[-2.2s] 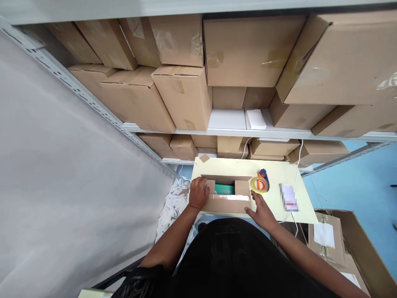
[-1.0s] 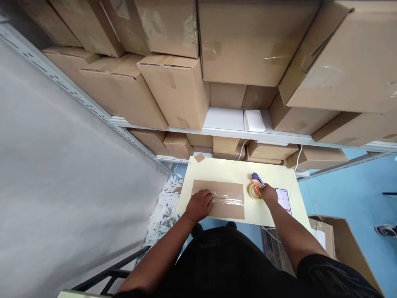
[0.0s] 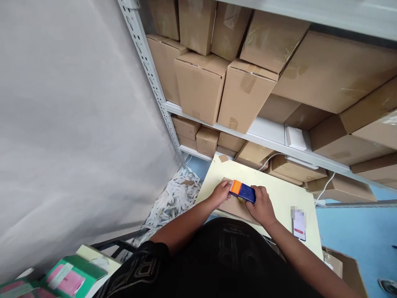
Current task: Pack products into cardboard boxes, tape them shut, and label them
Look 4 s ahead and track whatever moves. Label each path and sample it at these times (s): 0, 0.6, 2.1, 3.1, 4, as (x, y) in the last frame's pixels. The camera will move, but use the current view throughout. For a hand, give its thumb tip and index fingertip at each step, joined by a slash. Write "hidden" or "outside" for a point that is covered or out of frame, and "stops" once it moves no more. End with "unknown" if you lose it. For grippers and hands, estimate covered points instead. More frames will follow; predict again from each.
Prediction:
blue and orange tape dispenser: (242, 192) (245, 191) (256, 202) (261, 206) (258, 201)
left hand: (233, 181)/(233, 188) (234, 182)/(234, 190) (254, 197)/(248, 200) (261, 203)/(257, 207) (245, 196)/(246, 199)
right hand: (249, 199)/(250, 186) (250, 198)/(252, 186) (257, 206)/(261, 195) (262, 211)/(262, 197) (258, 208)/(264, 194)

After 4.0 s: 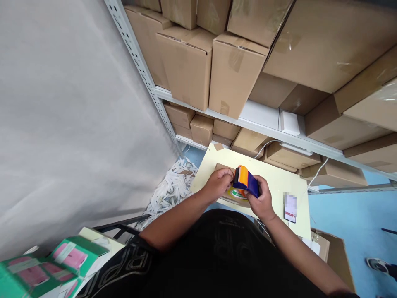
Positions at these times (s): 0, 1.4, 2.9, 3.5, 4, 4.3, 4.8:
blue and orange tape dispenser: (244, 184) (265, 176) (231, 165) (228, 172) (229, 173) (228, 174) (224, 176)
left hand: (232, 179)/(232, 181) (237, 164)/(234, 172) (213, 163)/(213, 162) (214, 169)/(213, 169) (215, 169)/(214, 169) (214, 169)/(213, 169) (208, 171)/(206, 171)
right hand: (246, 191)/(252, 178) (266, 182)/(274, 171) (233, 171)/(235, 159) (231, 175)/(231, 167) (231, 176)/(231, 165) (231, 175)/(230, 168) (229, 183)/(226, 169)

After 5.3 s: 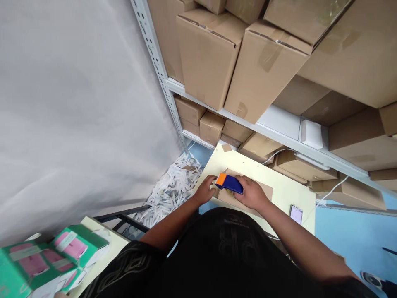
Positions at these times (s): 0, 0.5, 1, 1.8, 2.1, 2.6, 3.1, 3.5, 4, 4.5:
brown cardboard shipping box: (245, 193) (245, 191) (248, 192) (252, 192) (253, 191) (251, 194) (251, 193) (256, 194) (247, 189) (248, 188)
blue and orange tape dispenser: (230, 184) (229, 184) (277, 199) (272, 207) (271, 214) (270, 202) (266, 207) (270, 202) (270, 202) (267, 205)
left hand: (218, 190)/(219, 179) (227, 196)/(229, 172) (226, 193)/(229, 175) (229, 191)/(230, 173) (229, 188)/(226, 170) (222, 199)/(224, 181) (229, 203)/(226, 184) (234, 191)/(230, 186) (232, 175)/(227, 180) (209, 189)/(207, 189)
right hand: (234, 191)/(233, 177) (236, 193)/(232, 178) (286, 208)/(282, 192) (275, 211)/(274, 203) (277, 212)/(279, 211) (274, 207)/(277, 205) (275, 211)/(275, 207) (272, 202)/(270, 196) (269, 198)/(264, 196) (271, 210)/(272, 213)

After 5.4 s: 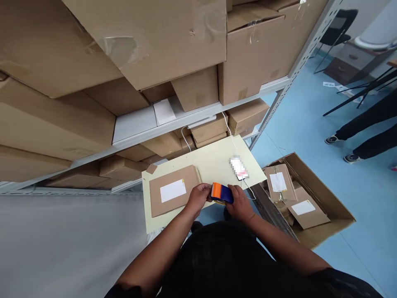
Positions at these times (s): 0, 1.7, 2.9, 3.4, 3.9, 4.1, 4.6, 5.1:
brown cardboard shipping box: (175, 190) (172, 193) (175, 187) (170, 190) (178, 192) (176, 199) (172, 189) (162, 193)
blue and orange tape dispenser: (221, 194) (207, 221) hidden (206, 190) (208, 202) (205, 184) (211, 217) (198, 187)
left hand: (213, 188)/(214, 190) (193, 175)/(195, 171) (182, 209)/(170, 194) (183, 211)/(179, 191) (195, 211)/(186, 191) (183, 230)/(183, 200) (190, 206)/(178, 186) (179, 211)/(175, 191)
right hand: (228, 200)/(226, 186) (209, 220)/(210, 213) unknown

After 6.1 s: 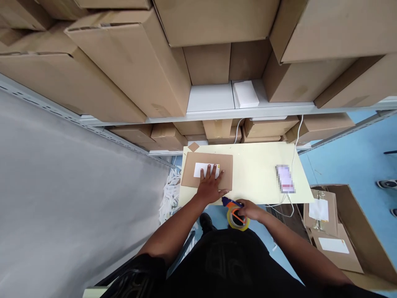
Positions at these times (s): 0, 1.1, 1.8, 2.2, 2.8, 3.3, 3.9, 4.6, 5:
brown cardboard shipping box: (208, 171) (208, 173) (210, 172) (217, 180) (220, 178) stops
blue and orange tape dispenser: (236, 214) hidden (211, 96) stops
stack of white labels: (246, 94) (246, 94) (246, 94) (246, 94) (246, 94) (241, 91) (241, 91) (250, 104) (255, 112)
left hand: (227, 191)/(223, 171) (226, 192)/(221, 172) (184, 185)/(187, 178) (186, 188)/(190, 176) (196, 182)/(196, 178) (195, 182)/(193, 175) (182, 184)/(183, 177) (193, 178)/(195, 171) (198, 178)/(200, 172)

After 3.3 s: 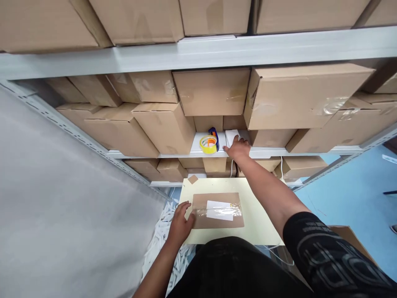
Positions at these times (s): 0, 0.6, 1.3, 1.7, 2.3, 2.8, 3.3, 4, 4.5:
stack of white labels: (232, 137) (232, 137) (239, 147) (243, 153) (251, 193) (251, 192) (253, 191) (252, 192) (251, 188)
left hand: (192, 211)/(191, 205) (181, 213)/(182, 206) (191, 207)/(193, 201) (195, 206)/(197, 201) (213, 202)/(215, 199) (237, 185)/(238, 184) (251, 187)/(249, 183) (251, 185)/(250, 184) (250, 182)/(248, 184)

